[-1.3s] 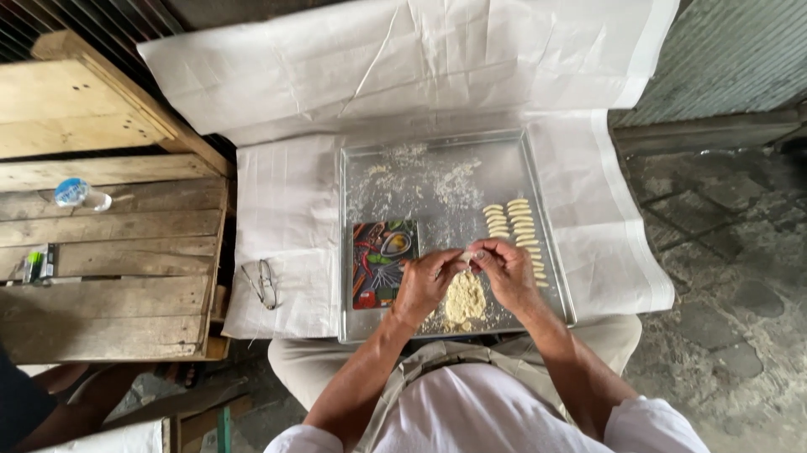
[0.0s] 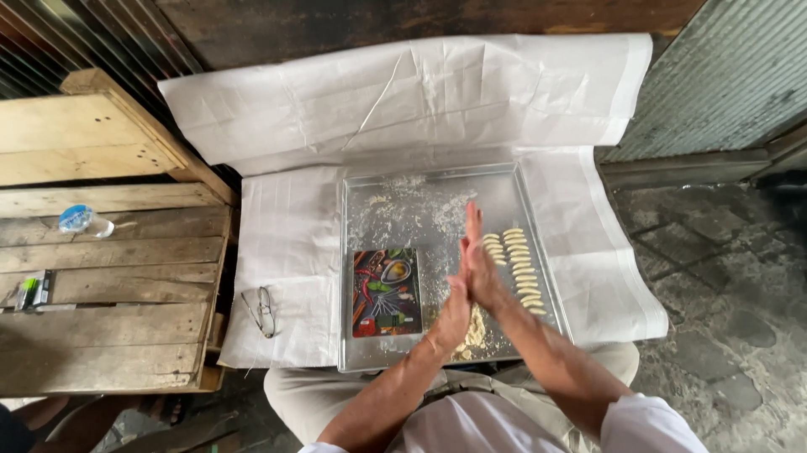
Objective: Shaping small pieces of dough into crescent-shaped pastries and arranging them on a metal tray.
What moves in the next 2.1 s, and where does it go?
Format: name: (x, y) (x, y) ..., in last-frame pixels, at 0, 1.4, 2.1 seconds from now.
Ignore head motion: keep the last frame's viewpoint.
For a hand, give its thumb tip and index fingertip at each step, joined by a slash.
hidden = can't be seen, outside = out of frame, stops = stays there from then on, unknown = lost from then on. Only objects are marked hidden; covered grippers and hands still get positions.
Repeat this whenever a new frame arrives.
small piece of dough: hidden (438, 287) (469, 284)
left hand: (450, 273)/(465, 237) (393, 251)/(437, 222) (460, 274)/(468, 272)
right hand: (471, 247)/(462, 208) (450, 287)/(448, 281) (478, 287)/(477, 285)

